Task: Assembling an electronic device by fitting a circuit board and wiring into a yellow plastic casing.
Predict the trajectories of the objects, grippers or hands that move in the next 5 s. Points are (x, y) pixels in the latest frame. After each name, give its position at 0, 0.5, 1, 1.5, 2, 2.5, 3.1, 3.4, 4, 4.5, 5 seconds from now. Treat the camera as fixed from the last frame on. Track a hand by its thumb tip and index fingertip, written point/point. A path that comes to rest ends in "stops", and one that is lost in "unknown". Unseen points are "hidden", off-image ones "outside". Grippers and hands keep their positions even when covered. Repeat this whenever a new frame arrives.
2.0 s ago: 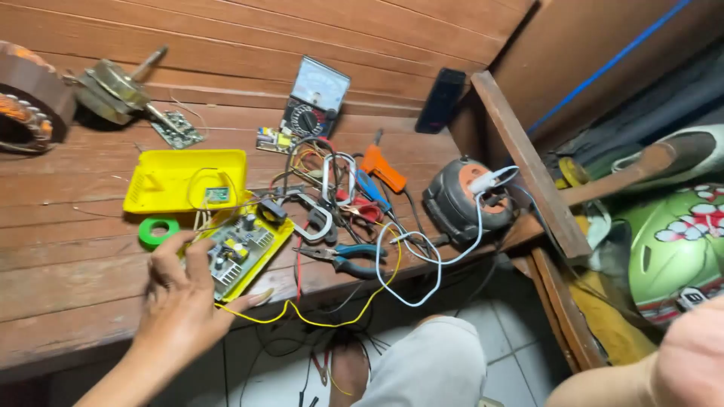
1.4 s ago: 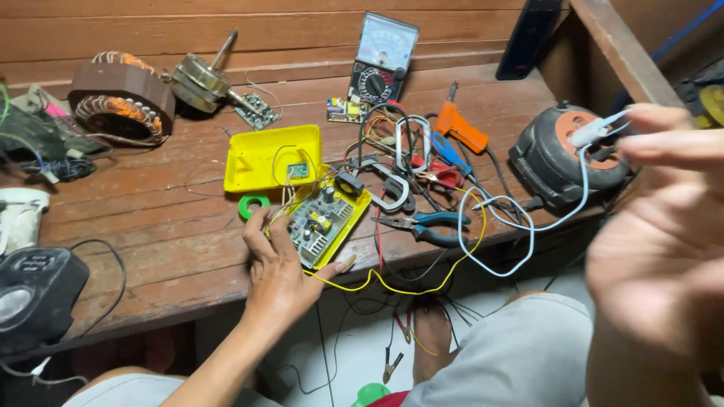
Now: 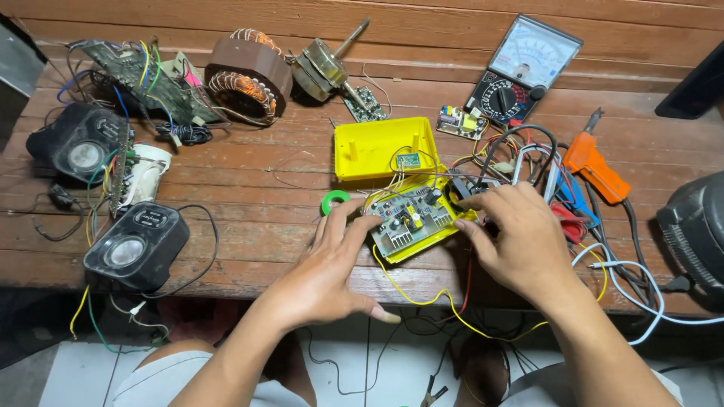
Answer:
yellow casing lid with small green module: (385, 149) (385, 149) (385, 149) (373, 144) (354, 138) (322, 147) (332, 151) stops
black alligator clip with lead: hidden hidden hidden hidden hidden hidden hidden hidden (554, 219) (455, 200) (331, 239)
small black cooling fan: (460, 191) (460, 190) (460, 192) (462, 193) (471, 207) stops
left hand: (382, 316)/(382, 218) (406, 260)/(391, 216) (412, 260)/(395, 213) (371, 188)/(375, 171) (363, 180)/(361, 176) (331, 192)/(333, 181) (410, 255)/(392, 206) (410, 263)/(394, 205) (420, 261)/(397, 205) (438, 293)/(413, 268) (456, 292)/(463, 276)
right hand: (461, 223)/(464, 205) (465, 222)/(479, 206) (466, 206)/(477, 196) (462, 207)/(472, 198) (468, 220)/(483, 213) (469, 219)/(483, 214) (516, 206)/(525, 191) (502, 205)/(507, 198) (579, 185)/(578, 184) (480, 183)/(488, 191) (201, 267)/(192, 258)

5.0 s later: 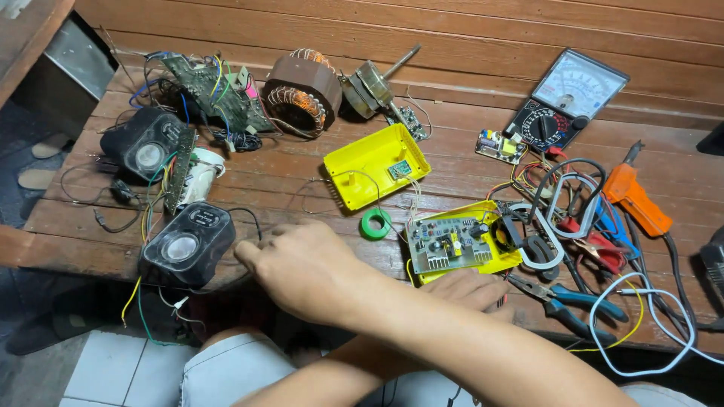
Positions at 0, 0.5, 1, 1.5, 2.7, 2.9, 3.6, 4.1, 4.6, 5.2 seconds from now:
black alligator clip with lead: (378, 249) (281, 271) stops
small black cooling fan: (507, 233) (509, 234) (503, 235) (502, 233) (512, 229) (512, 208) stops
long yellow wire: (622, 337) (622, 337) (622, 337) (622, 337) (622, 337) (622, 337) (622, 337) (622, 337) (622, 337) (458, 339)
left hand: (494, 313)/(500, 297) (471, 267)/(451, 220) (465, 278)/(466, 235) (453, 271)/(467, 237) (464, 270)/(460, 242) (462, 273)/(446, 255) (477, 274)/(452, 253) (455, 296)/(418, 217) (438, 290)/(417, 224) (413, 276)/(416, 245)
right hand: (261, 266)/(252, 257) (531, 242)/(532, 231) (522, 253)/(530, 240) (516, 258)/(520, 241) (510, 262)/(538, 248) (497, 265)/(495, 243) (501, 252)/(496, 240) (499, 246)/(498, 241) (507, 244)/(503, 235) (522, 245)/(505, 230)

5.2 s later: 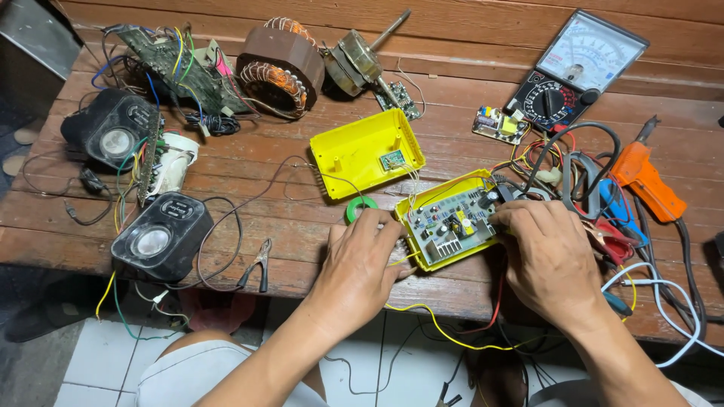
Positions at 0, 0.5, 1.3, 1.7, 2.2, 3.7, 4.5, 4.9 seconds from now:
yellow plastic casing base: (450, 220) (450, 220) (452, 216) (458, 214) (465, 214) (462, 215) (455, 218) (453, 219)
long yellow wire: (447, 336) (447, 334) (455, 352) stops
left hand: (400, 270)/(402, 237) (390, 265)/(403, 253) (461, 270)/(429, 203) (475, 269)/(442, 189) (472, 272)/(446, 186) (461, 265)/(442, 189) (412, 226)/(403, 198) (405, 291)/(395, 235)
right hand: (517, 235)/(499, 220) (516, 239)/(501, 223) (492, 234)/(492, 216) (498, 230)/(494, 221) (491, 241)/(515, 225) (479, 227)/(504, 221) stops

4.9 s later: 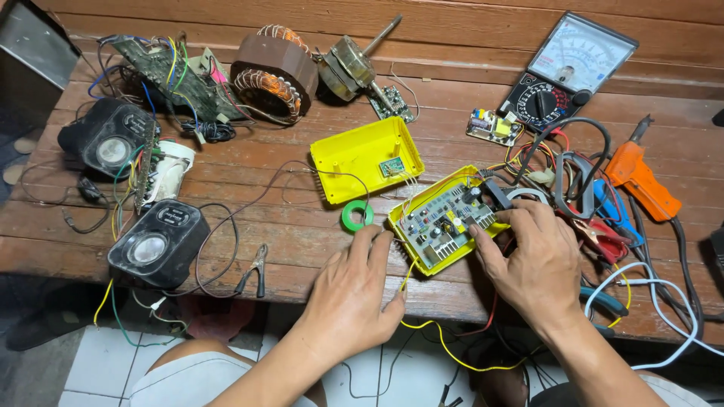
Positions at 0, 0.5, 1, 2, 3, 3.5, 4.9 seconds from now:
long yellow wire: (449, 352) (442, 334) (447, 346) (444, 345) (442, 345) (443, 351) (446, 353)
left hand: (401, 293)/(389, 237) (394, 271)/(398, 249) (401, 273)/(415, 254) (389, 287)/(418, 264) (375, 286)/(409, 274) (393, 272)/(410, 263) (451, 257)/(406, 186)
right hand: (476, 230)/(502, 220) (477, 230)/(502, 220) (475, 231)/(501, 219) (475, 230)/(500, 219) (474, 230)/(499, 220) (473, 232)/(500, 221) (475, 265)/(483, 253)

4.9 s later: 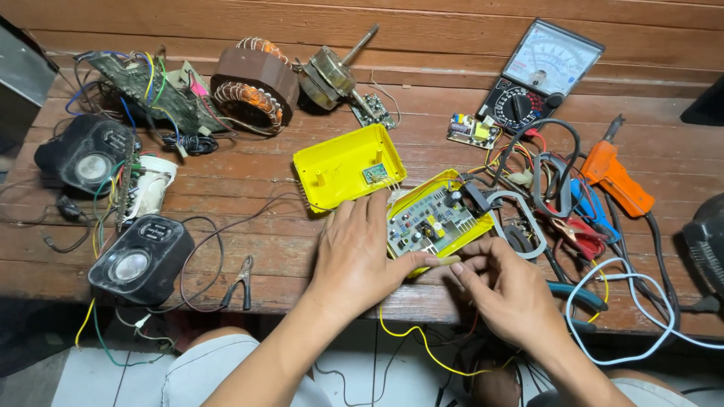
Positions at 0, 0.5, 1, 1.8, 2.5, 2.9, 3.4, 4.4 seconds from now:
yellow plastic casing base: (436, 222) (442, 215) (457, 192) (465, 192) (439, 188) (442, 188) (440, 187) (447, 189)
gray circuit board with heatsinks: (430, 224) (435, 219) (450, 197) (463, 199) (440, 192) (442, 195) stops
small black cooling fan: (475, 198) (474, 189) (487, 158) (485, 145) (456, 139) (457, 142) (454, 141) (473, 148)
long yellow wire: (431, 355) (431, 355) (431, 355) (431, 355) (431, 355) (431, 355) (463, 338) (461, 343)
left hand: (434, 261)/(388, 192) (421, 274)/(399, 201) (447, 252)/(413, 199) (435, 211)/(396, 197) (416, 204)/(403, 193) (417, 205)/(405, 193) (420, 206)/(406, 193) (408, 208)/(399, 200)
right hand: (459, 267)/(467, 255) (455, 248)/(468, 240) (470, 218)/(484, 206) (495, 215)/(503, 188) (476, 214)/(476, 174) (455, 240)/(471, 200) (463, 248)/(465, 245) (430, 262)/(440, 270)

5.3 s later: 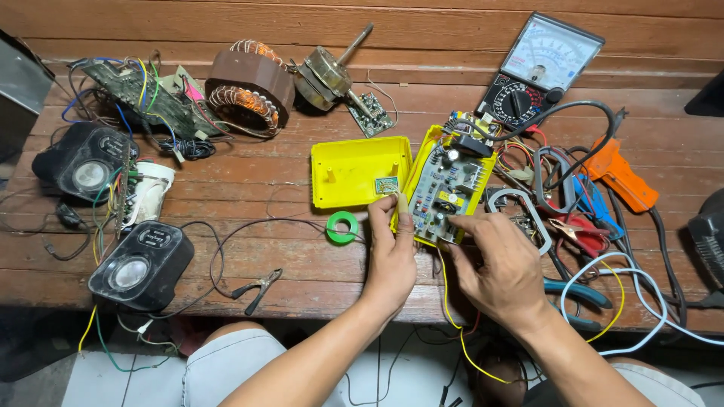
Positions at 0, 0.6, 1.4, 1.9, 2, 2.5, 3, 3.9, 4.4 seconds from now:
yellow plastic casing base: (448, 188) (446, 189) (447, 191) (443, 190) (448, 189) (442, 188) (440, 190) (447, 207) (437, 223)
gray circuit board with heatsinks: (446, 194) (443, 195) (442, 197) (441, 195) (443, 195) (440, 194) (437, 192) (448, 209) (435, 225)
small black cooling fan: (474, 147) (470, 145) (471, 146) (470, 145) (472, 144) (462, 142) (465, 141) (491, 173) (478, 193)
long yellow wire: (463, 341) (463, 341) (463, 341) (463, 341) (480, 345) (478, 336) (479, 337) (471, 344) (471, 344)
left hand: (402, 212)/(398, 202) (399, 210)/(397, 203) (401, 208)/(402, 205) (398, 208)/(399, 206) (399, 209)/(400, 207) (403, 209)/(400, 203) (431, 214)/(400, 200) (423, 207)/(415, 193) (410, 216)/(399, 197)
right hand: (451, 240)/(453, 218) (443, 236)/(444, 220) (448, 240)/(446, 226) (446, 254)/(460, 245) (428, 269)/(452, 260) (452, 248)/(456, 244) (450, 247)/(452, 247) (471, 245)/(485, 193) (451, 260)/(455, 215)

